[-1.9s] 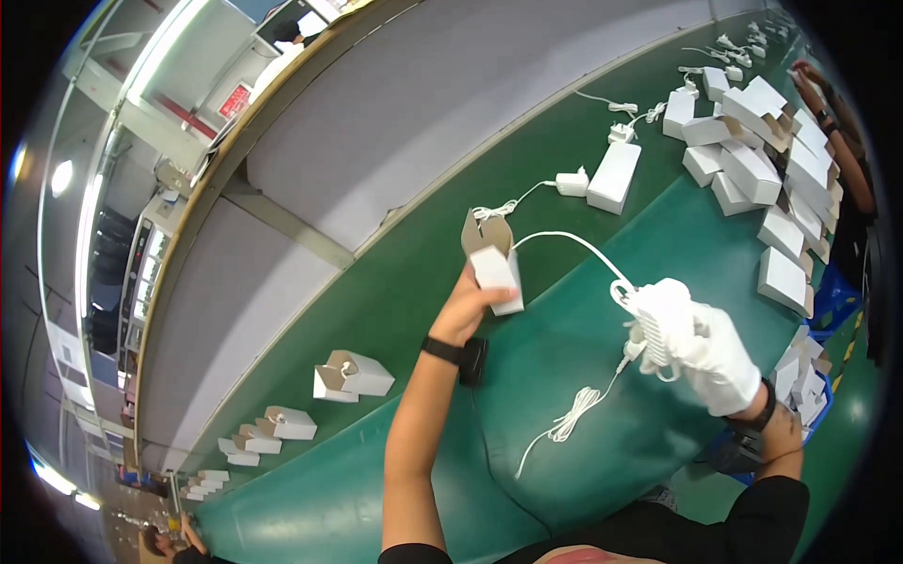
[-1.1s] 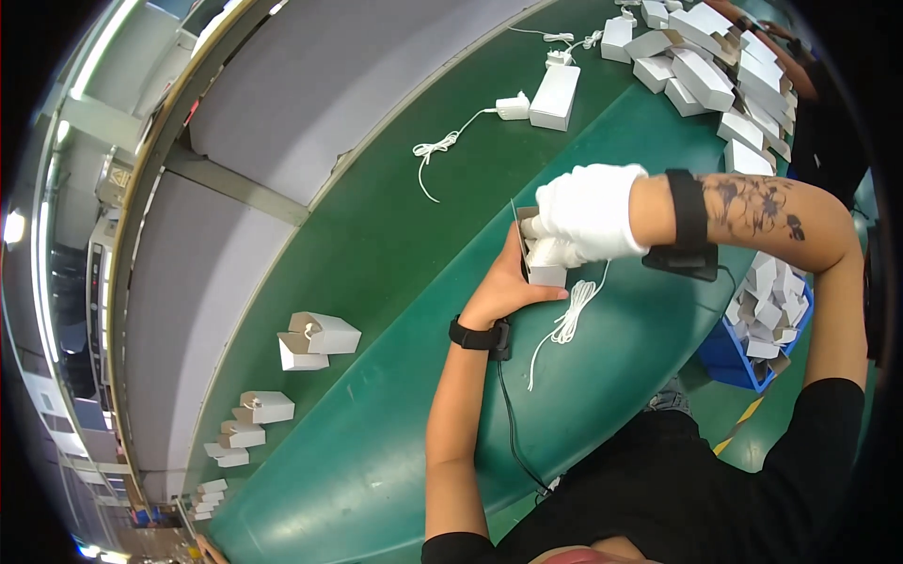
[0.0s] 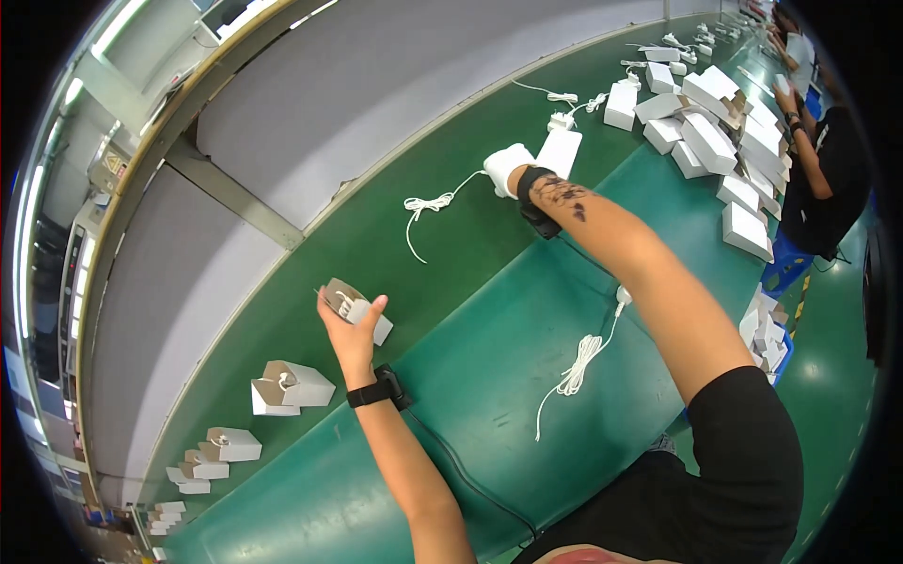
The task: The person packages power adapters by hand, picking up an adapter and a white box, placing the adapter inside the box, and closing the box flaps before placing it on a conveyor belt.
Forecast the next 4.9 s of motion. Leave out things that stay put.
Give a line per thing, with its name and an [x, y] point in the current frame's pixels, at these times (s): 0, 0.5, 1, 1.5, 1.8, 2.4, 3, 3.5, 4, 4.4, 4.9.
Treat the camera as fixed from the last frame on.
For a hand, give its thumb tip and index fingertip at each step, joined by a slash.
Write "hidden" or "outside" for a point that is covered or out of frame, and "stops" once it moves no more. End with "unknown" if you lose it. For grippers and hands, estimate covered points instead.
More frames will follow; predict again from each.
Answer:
white cardboard box: [356, 313] [303, 375] stops
white cardboard box: [559, 152] [559, 152] [559, 152] [559, 152] [559, 152] [559, 152] [532, 253] [566, 287] [583, 300] [545, 274] [404, 280]
white power adapter: [501, 169] [451, 215] [599, 259] [604, 278] [607, 318] [615, 235] [688, 259] [624, 284] [594, 278] [554, 269] hidden
white power adapter: [560, 123] [560, 123] [560, 123] [560, 123] [560, 123] [560, 123] [560, 123] [560, 123] [560, 123] [560, 123] [490, 172]
left hand: [374, 294]/[329, 285] [418, 251]/[451, 243] [487, 289]/[500, 337] [510, 293]/[542, 322] [467, 270]/[491, 255] [556, 189]/[549, 179] [549, 287]/[532, 237] [573, 331]/[568, 255] [600, 334]/[585, 263] [570, 299]/[539, 247] [407, 255]/[329, 236]
right hand: [494, 186]/[491, 166] [460, 231]/[452, 218] [592, 278]/[598, 264] [627, 263]/[585, 254] [640, 305]/[583, 309] [618, 248]/[595, 226] [713, 244]/[639, 242] [650, 273]/[607, 280] [611, 293]/[603, 285] [582, 271]/[575, 253] [490, 186]/[485, 176]

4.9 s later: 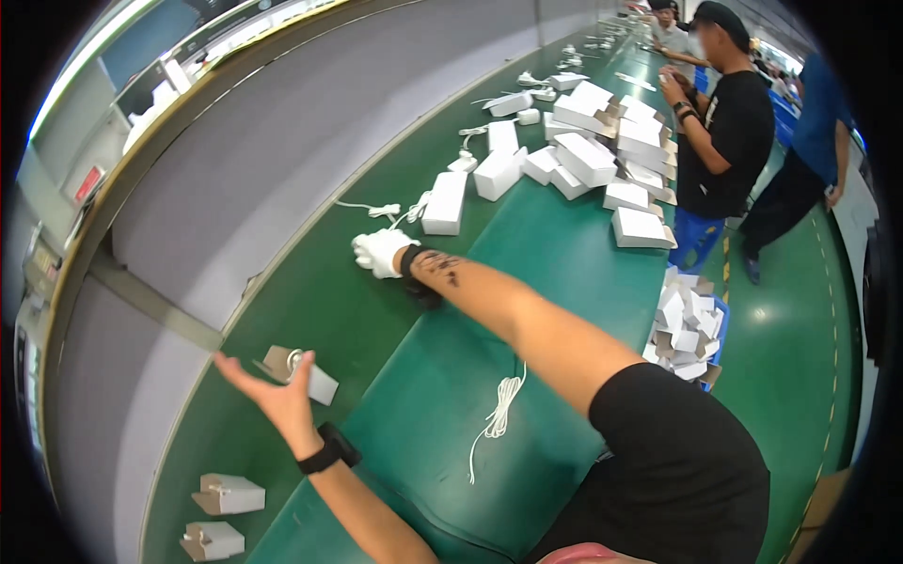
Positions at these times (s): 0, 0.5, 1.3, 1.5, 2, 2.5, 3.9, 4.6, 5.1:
white cardboard box: [444, 203] [444, 203] [444, 203] [444, 203] [444, 203] [434, 250] [496, 326] [304, 369] [304, 369]
white power adapter: [370, 250] [335, 177] [481, 332] [494, 301] [520, 241] [600, 219] [514, 310] hidden hidden
white power adapter: [527, 321] [527, 321] [527, 321] [527, 321] [527, 321] [527, 321] hidden [506, 292] [503, 244]
left hand: [301, 356]/[223, 351] [365, 330]/[347, 305] [411, 279]/[425, 274] [429, 255]/[439, 252] [445, 229]/[434, 221] [436, 303]/[410, 267] [509, 350]/[483, 300] [285, 320]/[229, 318] [426, 301]/[463, 287]
right hand: [372, 264]/[366, 255] [336, 207]/[338, 188] [480, 371]/[452, 321] [489, 348]/[464, 304] [505, 293]/[489, 265] [603, 264]/[549, 269] [512, 334]/[513, 317] [510, 303]/[512, 273] [514, 262]/[479, 240]

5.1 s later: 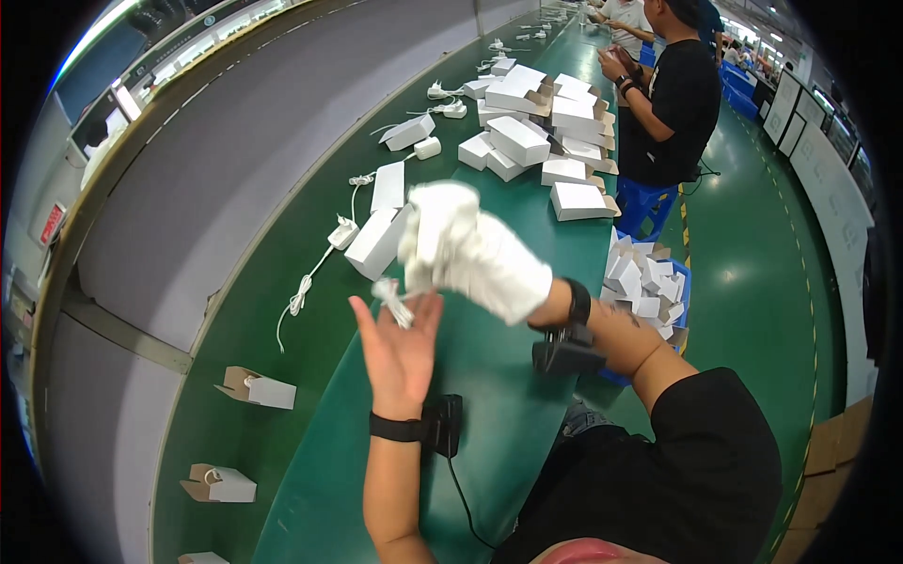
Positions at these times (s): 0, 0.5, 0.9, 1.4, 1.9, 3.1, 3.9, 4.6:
white power adapter: [437, 219] [432, 311] [529, 250] [503, 260] [435, 287] hidden hidden hidden
white cardboard box: [377, 243] [377, 243] [381, 250] [407, 278] [426, 294] [272, 360] stops
white power adapter: [343, 234] [343, 234] [343, 234] [343, 234] [343, 234] [309, 262] [421, 296] [480, 214]
white cardboard box: [388, 186] [388, 186] [388, 186] [388, 186] [388, 186] [388, 186] [388, 186] [362, 220]
left hand: [369, 294]/[407, 275] [391, 301]/[396, 270] [382, 249]/[349, 247] [400, 301]/[379, 271] [443, 320]/[410, 287] [251, 322]/[276, 282] [362, 276]/[386, 268] [378, 244]/[348, 226]
right hand: [451, 235]/[412, 219] [429, 343]/[420, 300] [541, 248]/[508, 238] [525, 247]/[489, 254] [452, 290]/[446, 285] [307, 263]/[315, 237] [411, 316]/[395, 283] [482, 218]/[461, 212]

